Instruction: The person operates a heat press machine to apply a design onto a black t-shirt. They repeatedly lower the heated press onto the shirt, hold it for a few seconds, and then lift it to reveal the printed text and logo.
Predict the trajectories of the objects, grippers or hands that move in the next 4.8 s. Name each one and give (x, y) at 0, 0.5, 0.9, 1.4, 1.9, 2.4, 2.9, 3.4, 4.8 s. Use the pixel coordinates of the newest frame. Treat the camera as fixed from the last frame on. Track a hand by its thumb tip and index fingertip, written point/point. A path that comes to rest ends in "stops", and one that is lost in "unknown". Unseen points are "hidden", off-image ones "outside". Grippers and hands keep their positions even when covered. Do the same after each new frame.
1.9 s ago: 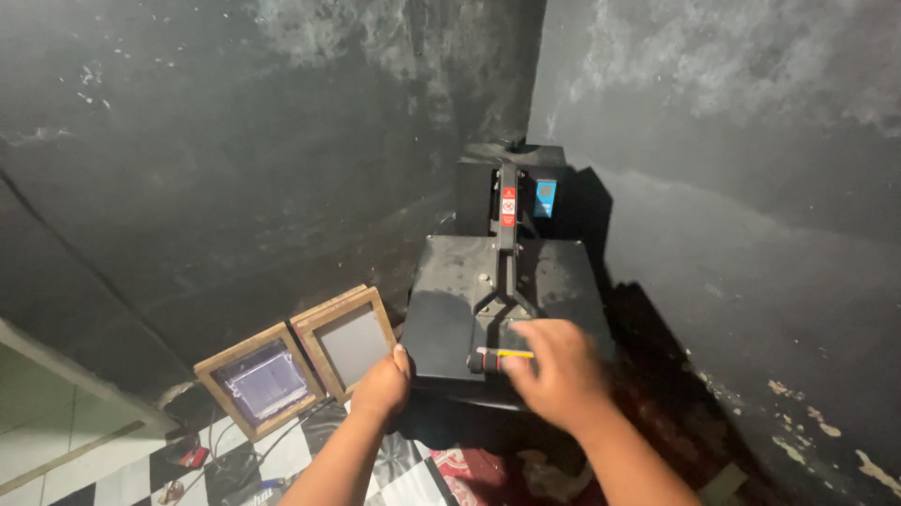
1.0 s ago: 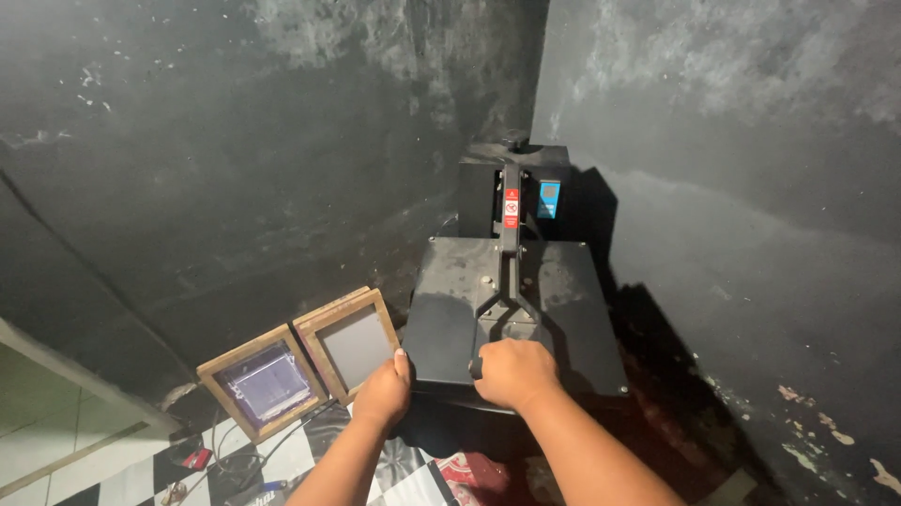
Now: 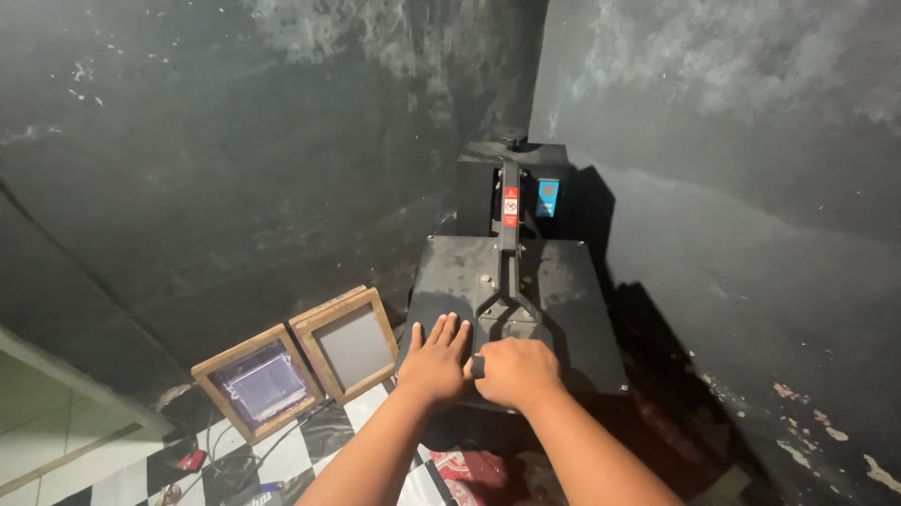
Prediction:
left hand: (473, 361)/(466, 327) (473, 359)/(465, 325) (472, 359)/(464, 326) (470, 356)/(463, 322) (471, 354)/(465, 322) (557, 388)/(526, 354) (549, 381)/(525, 380) (545, 377)/(526, 384) (542, 373)/(526, 385)
right hand: (491, 371)/(496, 381) (489, 370)/(495, 381) (487, 373)/(494, 380) (507, 388)/(492, 341) (617, 364)/(616, 352) (621, 365)/(619, 342) (621, 364)/(621, 355) (619, 364)/(621, 337) (619, 364)/(608, 339)

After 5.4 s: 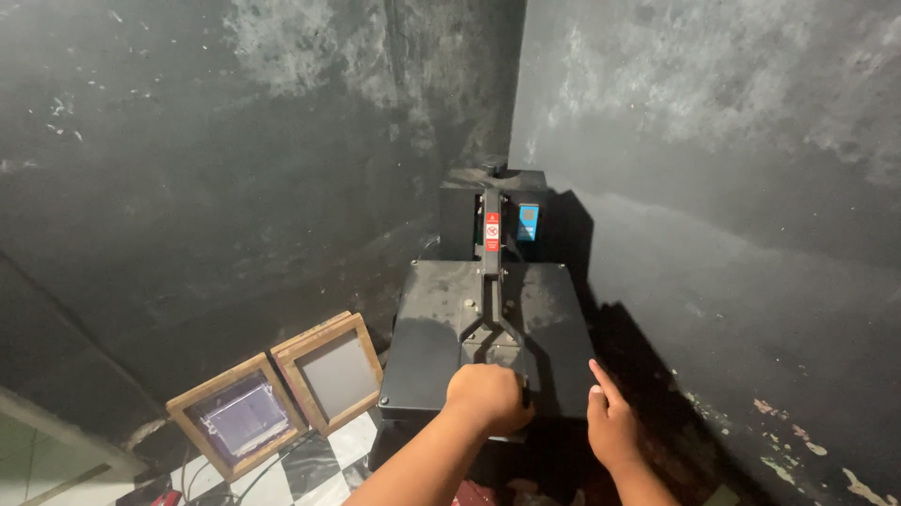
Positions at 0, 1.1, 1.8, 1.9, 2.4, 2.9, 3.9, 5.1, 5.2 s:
left hand: (523, 398)/(509, 415) (523, 399)/(510, 415) (402, 369)/(381, 356) (393, 371)/(390, 367) (454, 401)/(445, 364) (464, 412)/(456, 376) (401, 346)/(387, 355) (464, 408)/(457, 366) (462, 407)/(455, 365)
right hand: (600, 391)/(588, 363) (600, 392)/(590, 364) (601, 392)/(590, 364) (600, 391)/(589, 364) (554, 406)/(552, 370) (531, 424)/(534, 383) (586, 354)/(599, 357) (483, 421)/(495, 417) (479, 415)/(473, 381)

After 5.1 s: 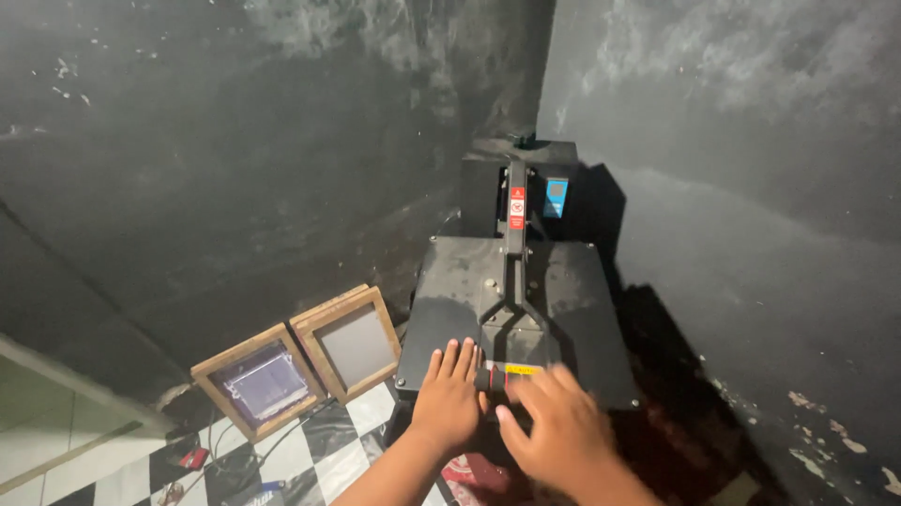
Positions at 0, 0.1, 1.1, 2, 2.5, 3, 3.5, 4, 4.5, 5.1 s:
black heat press lid with lever handle: (515, 315) (514, 314) (511, 315) (513, 317) (512, 316) (511, 315) (504, 314) (511, 317) (513, 316) (526, 274)
left hand: (483, 393)/(477, 350) (480, 392)/(475, 349) (453, 360)/(444, 330) (452, 362)/(446, 332) (451, 361)/(446, 333) (451, 361)/(446, 332) (450, 359)/(446, 328) (452, 356)/(448, 326) (401, 370)/(418, 359) (397, 288)/(417, 283)
right hand: (504, 413)/(517, 410) (500, 406)/(495, 370) (491, 390)/(494, 381) (488, 392)/(492, 378) (491, 386)/(498, 386) (490, 384)/(497, 387) (492, 372)/(502, 360) (624, 386)/(615, 363) (632, 388)/(616, 367) (667, 306)/(645, 293)

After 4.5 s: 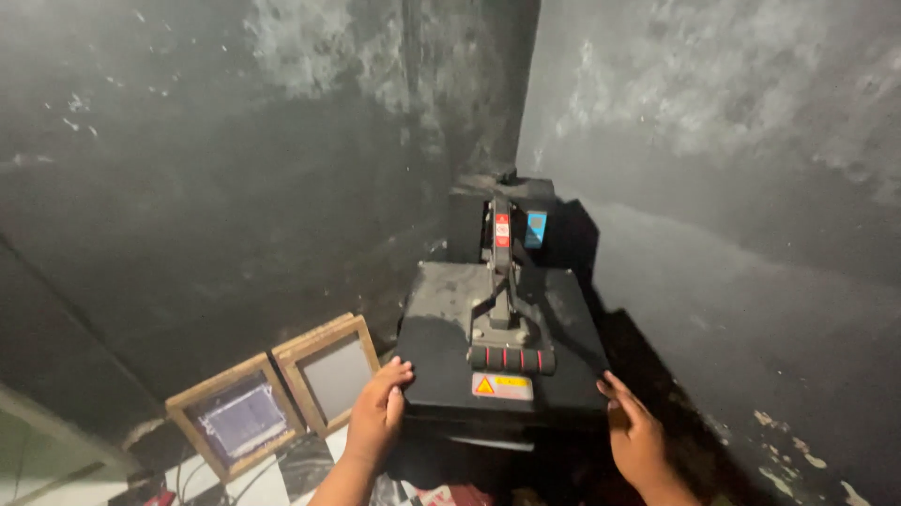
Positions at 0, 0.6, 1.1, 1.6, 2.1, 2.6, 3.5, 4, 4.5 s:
black heat press lid with lever handle: (501, 337) (514, 296) (523, 256) stops
black t-shirt with printed design: hidden (497, 390) (497, 390) (497, 390) (499, 369) stops
left hand: (394, 389)/(411, 378) (394, 307)/(412, 303) (407, 223)/(412, 237) (445, 424)/(439, 412) (465, 415)/(459, 387) (460, 392)/(460, 369) stops
right hand: (614, 404)/(599, 384) (644, 324)/(623, 313) (658, 246)/(635, 253) (562, 431)/(557, 406) (529, 411)/(528, 389) (527, 398)/(526, 373) stops

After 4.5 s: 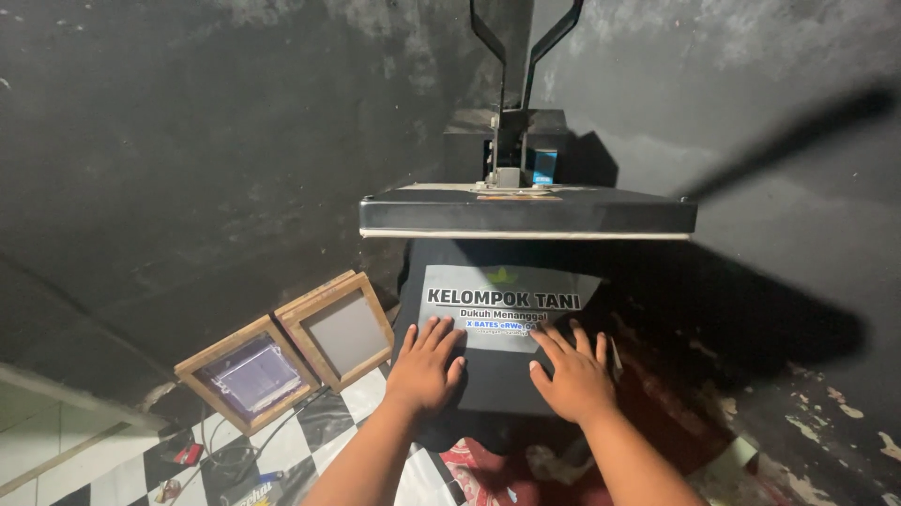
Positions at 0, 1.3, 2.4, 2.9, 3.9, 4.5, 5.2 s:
black heat press lid with lever handle: (527, 211) (527, 211) (527, 211) (527, 211) (527, 211) (520, 216) (510, 277)
black t-shirt with printed design: (503, 323) (503, 324) (503, 327) (503, 343) (497, 440) stops
left hand: (462, 358)/(462, 330) (461, 358)/(460, 330) (460, 358)/(460, 329) (491, 394)/(491, 353) (433, 430)/(431, 382) (374, 176)/(363, 219) (381, 296)/(365, 320)
right hand: (533, 364)/(532, 334) (533, 363)/(531, 334) (535, 364)/(534, 334) (501, 406)/(496, 368) (605, 352)/(613, 328) (661, 180)/(677, 212) (646, 303)/(662, 336)

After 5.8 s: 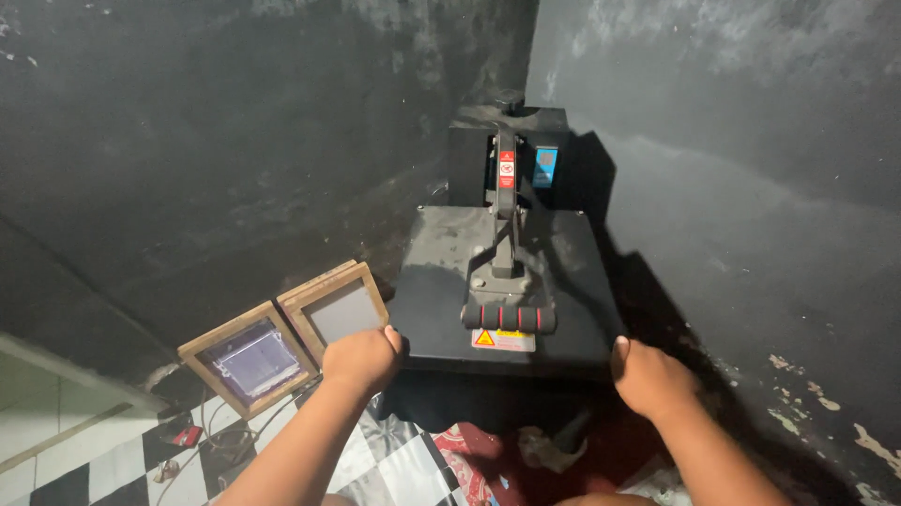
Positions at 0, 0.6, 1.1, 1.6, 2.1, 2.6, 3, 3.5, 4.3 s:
left hand: (388, 327)/(382, 351) (390, 335)/(387, 363) (493, 400)/(487, 364) (457, 334)/(457, 300) (411, 309)/(397, 285) (395, 348)/(386, 319) (510, 405)/(511, 362) (421, 375)/(417, 336) (436, 385)/(440, 344)
right hand: (624, 340)/(624, 366) (619, 349)/(621, 377) (528, 402)/(526, 367) (554, 330)/(547, 304) (596, 321)/(606, 296) (611, 369)/(619, 338) (524, 403)/(513, 362) (609, 400)/(605, 352) (591, 406)/(583, 352)

